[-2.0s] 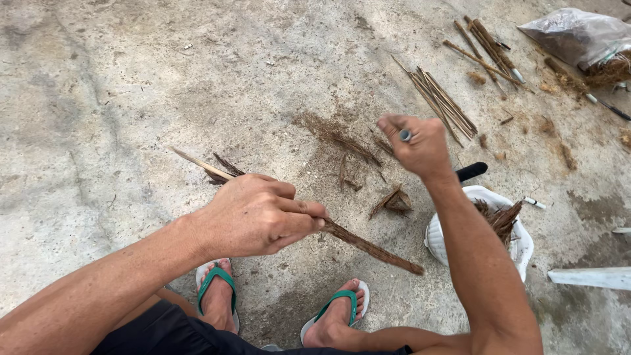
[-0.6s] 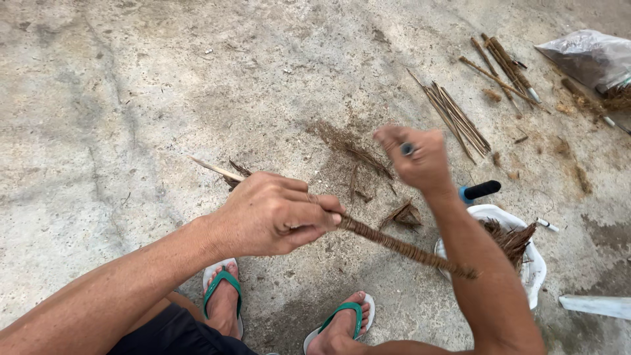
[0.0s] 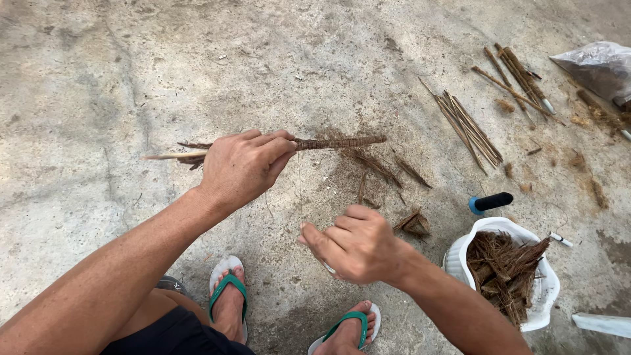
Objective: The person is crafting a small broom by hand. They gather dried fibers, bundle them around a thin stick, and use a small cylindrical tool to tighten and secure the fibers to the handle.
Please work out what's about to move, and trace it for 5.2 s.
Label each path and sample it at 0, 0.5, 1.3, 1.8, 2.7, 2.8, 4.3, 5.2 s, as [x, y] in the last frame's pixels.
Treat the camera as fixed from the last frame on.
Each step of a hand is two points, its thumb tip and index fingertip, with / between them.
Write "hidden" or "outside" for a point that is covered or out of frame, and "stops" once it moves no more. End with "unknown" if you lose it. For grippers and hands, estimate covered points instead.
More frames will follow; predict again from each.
fiber-wrapped wooden stick: [286, 146] [316, 193] [295, 120] [297, 126] [299, 143] [298, 141] [335, 150] [355, 171]
small white tube spool with black thread: [332, 266] [422, 196] [342, 214] [361, 189] [317, 192] [317, 192] [356, 177] [376, 184]
left hand: [294, 156]/[290, 152] [319, 206]/[324, 188] [286, 134]/[285, 115] [288, 142]/[293, 139] [296, 149]/[295, 141] [295, 148]/[296, 140] [325, 159]/[333, 148] [342, 178]/[349, 184]
right hand: [304, 241]/[309, 231] [381, 164]/[383, 143] [316, 195]/[318, 202] [335, 162]/[327, 176] [302, 171]/[307, 197] [303, 172]/[307, 198] [341, 160]/[339, 183] [356, 167]/[352, 190]

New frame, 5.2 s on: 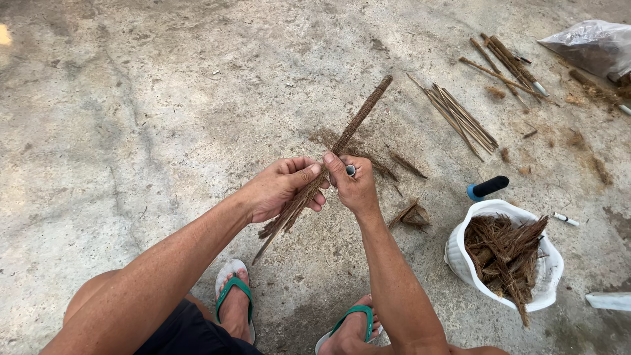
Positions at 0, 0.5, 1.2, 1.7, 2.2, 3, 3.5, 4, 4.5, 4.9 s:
fiber-wrapped wooden stick: [328, 160] [332, 161] [302, 134] [241, 109] [270, 161] [318, 229] [329, 226] [265, 137] [292, 204] [303, 171]
small white tube spool with black thread: [350, 171] [349, 173] [351, 193] [328, 216] [379, 180] [380, 160] [370, 149] [305, 227] [369, 164] [330, 201]
left hand: [315, 166]/[324, 173] [322, 172]/[330, 190] [300, 145]/[294, 159] [244, 116]/[231, 126] [265, 169]/[265, 157] [312, 237]/[322, 223] [317, 230]/[326, 222] [262, 141]/[269, 135] [284, 205]/[301, 200] [296, 174]/[309, 173]
right hand: [329, 156]/[329, 179] [329, 156]/[327, 178] [330, 174]/[321, 181] [305, 200]/[324, 221] [346, 173]/[344, 182] [359, 147]/[359, 143] [349, 138]/[348, 133] [285, 217]/[292, 224] [339, 161]/[362, 171] [313, 195]/[318, 211]

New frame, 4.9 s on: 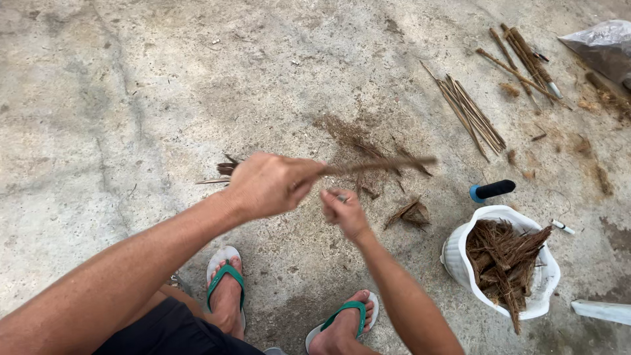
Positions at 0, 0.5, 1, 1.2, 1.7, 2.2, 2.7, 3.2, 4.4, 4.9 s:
fiber-wrapped wooden stick: [321, 171] [292, 170] [336, 213] [322, 173] [300, 182] [326, 204] [311, 174] [320, 252] [370, 169] [434, 142]
small white tube spool with black thread: [341, 199] [337, 216] [366, 198] [342, 209] [329, 227] [352, 208] [331, 214] [349, 226] [375, 190] [442, 158]
left hand: [313, 174]/[327, 173] [286, 175]/[292, 175] [316, 216]/[328, 222] [303, 186]/[312, 181] [295, 186]/[299, 183] [311, 215]/[308, 216] [304, 182]/[302, 180] [305, 254]/[302, 254] [353, 194]/[352, 183] [370, 184]/[359, 164]
right hand: [324, 192]/[328, 208] [318, 196]/[337, 212] [348, 197]/[354, 211] [328, 202]/[335, 222] [311, 206]/[330, 217] [337, 206]/[348, 221] [314, 203]/[331, 212] [331, 239]/[341, 243] [360, 178]/[357, 196] [427, 150]/[428, 170]

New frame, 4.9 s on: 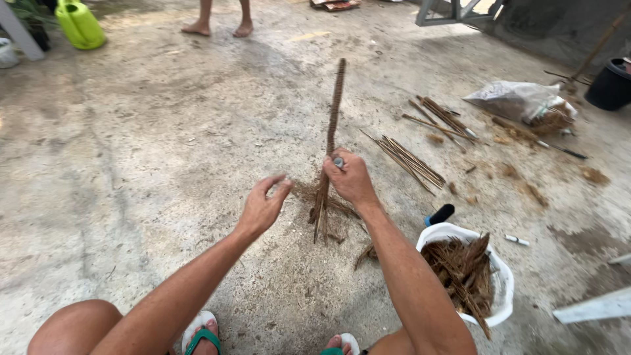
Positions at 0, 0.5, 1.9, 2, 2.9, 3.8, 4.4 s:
fiber-wrapped wooden stick: [329, 153] [323, 136] [283, 150] [282, 150] [283, 154] [262, 153] [256, 154]
small white tube spool with black thread: [338, 163] [321, 157] [295, 168] [293, 167] [305, 170] [295, 176] [296, 181]
left hand: [291, 188]/[286, 179] [202, 184]/[196, 176] [269, 167]/[279, 161] [270, 169]/[276, 158] [264, 169]/[274, 164] [258, 166]/[265, 177] [253, 165]/[260, 174]
right hand: [326, 159]/[333, 173] [314, 152]/[318, 157] [278, 160]/[280, 170] [278, 160]/[279, 170] [281, 163]/[298, 175] [282, 170]/[279, 165] [281, 185]/[287, 186]

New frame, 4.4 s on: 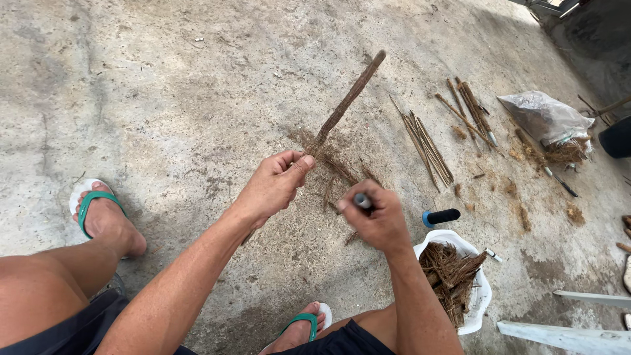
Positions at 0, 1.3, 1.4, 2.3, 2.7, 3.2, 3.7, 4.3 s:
fiber-wrapped wooden stick: [315, 146] [321, 242] [329, 243] [249, 135] [262, 201] [306, 157] [255, 127] [267, 234]
small white tube spool with black thread: [362, 201] [363, 215] [356, 220] [305, 239] [341, 226] [361, 182] [310, 232] [342, 187]
left hand: [310, 161]/[311, 171] [308, 249]/[295, 249] [311, 244]/[302, 250] [244, 139]/[235, 142] [255, 200]/[255, 201] [287, 169]/[296, 166] [250, 135]/[247, 132] [250, 231]/[250, 237]
right hand: [341, 200]/[348, 203] [341, 228]/[361, 225] [336, 231]/[355, 230] [288, 223]/[305, 230] [312, 207]/[336, 219] [338, 179]/[354, 195] [289, 210]/[308, 227] [312, 188]/[339, 195]

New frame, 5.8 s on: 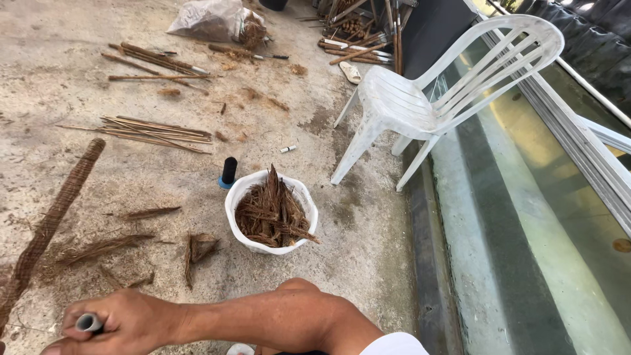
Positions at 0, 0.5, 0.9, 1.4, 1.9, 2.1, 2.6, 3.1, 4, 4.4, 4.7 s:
small white tube spool with black thread: [89, 323] outside [39, 328] outside outside outside outside outside outside outside outside
right hand: [75, 345]/[98, 347] outside outside outside outside outside outside outside outside outside outside

